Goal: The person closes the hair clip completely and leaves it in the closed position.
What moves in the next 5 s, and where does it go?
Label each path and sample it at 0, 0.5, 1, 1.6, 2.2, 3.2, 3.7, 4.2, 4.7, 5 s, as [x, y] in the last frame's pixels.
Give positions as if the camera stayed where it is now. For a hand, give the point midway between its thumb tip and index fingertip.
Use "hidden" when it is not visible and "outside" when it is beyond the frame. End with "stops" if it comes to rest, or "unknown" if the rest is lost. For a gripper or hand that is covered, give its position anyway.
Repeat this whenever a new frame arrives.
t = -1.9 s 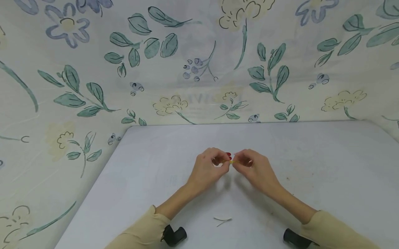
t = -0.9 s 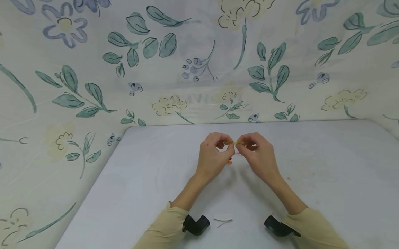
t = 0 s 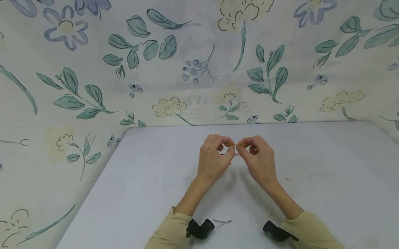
yellow snap hair clip: [236, 145] [236, 146] [236, 146] [234, 147] hidden [235, 146] [236, 145] [238, 146] [240, 152] [242, 155]
left hand: [221, 146] [222, 147] [221, 147] [220, 148] [219, 147] [220, 146] [220, 146] [223, 147] [224, 153] [225, 155]
right hand: [228, 145] [229, 147] [228, 147] [227, 147] [226, 147] [228, 146] [229, 146] [232, 148] [234, 153] [235, 155]

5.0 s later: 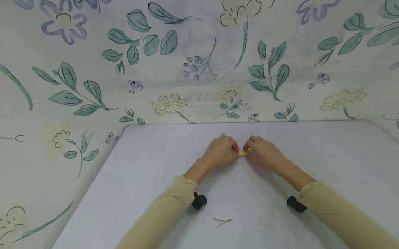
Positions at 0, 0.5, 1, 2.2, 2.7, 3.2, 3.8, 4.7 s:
left hand: [226, 154] [226, 155] [226, 156] [219, 149] [209, 164] [210, 187] [208, 209] [206, 215]
right hand: [235, 153] [236, 156] [236, 156] [237, 148] [233, 171] [224, 191] [220, 208] [219, 216]

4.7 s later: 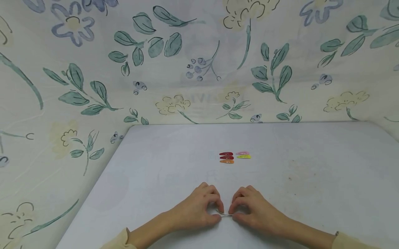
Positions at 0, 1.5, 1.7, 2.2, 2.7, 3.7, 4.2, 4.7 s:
white snap hair clip: [225, 215] [228, 198] [230, 191] [235, 183] [238, 175] [235, 150] [240, 145] [240, 143]
left hand: [209, 214] [213, 198] [215, 191] [220, 184] [225, 175] [226, 149] [226, 146] [226, 144]
right hand: [221, 214] [221, 198] [222, 191] [226, 183] [230, 174] [234, 150] [233, 143] [233, 142]

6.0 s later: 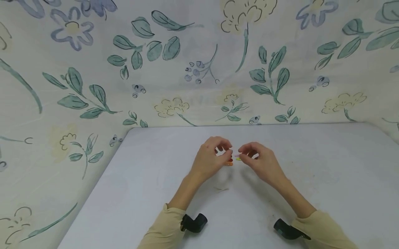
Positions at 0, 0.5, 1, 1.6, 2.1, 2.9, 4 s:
white snap hair clip: [222, 190] [222, 190] [222, 190] [222, 190] [221, 189] [222, 186] [234, 146]
left hand: [220, 149] [210, 157] [206, 170] [205, 185] [205, 190] [207, 184] [220, 146]
right hand: [230, 153] [223, 160] [221, 170] [218, 183] [217, 188] [218, 185] [228, 147]

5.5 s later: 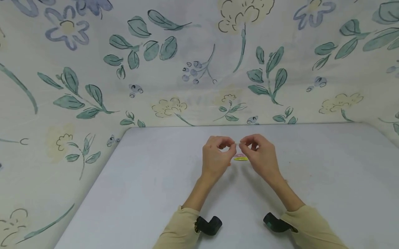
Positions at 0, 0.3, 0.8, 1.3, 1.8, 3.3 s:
white snap hair clip: [238, 144] [238, 143] [235, 144] [236, 143] [236, 143] [240, 158]
left hand: [223, 144] [223, 144] [221, 144] [221, 143] [221, 144] [226, 158]
right hand: [231, 143] [231, 143] [228, 144] [229, 143] [229, 144] [232, 158]

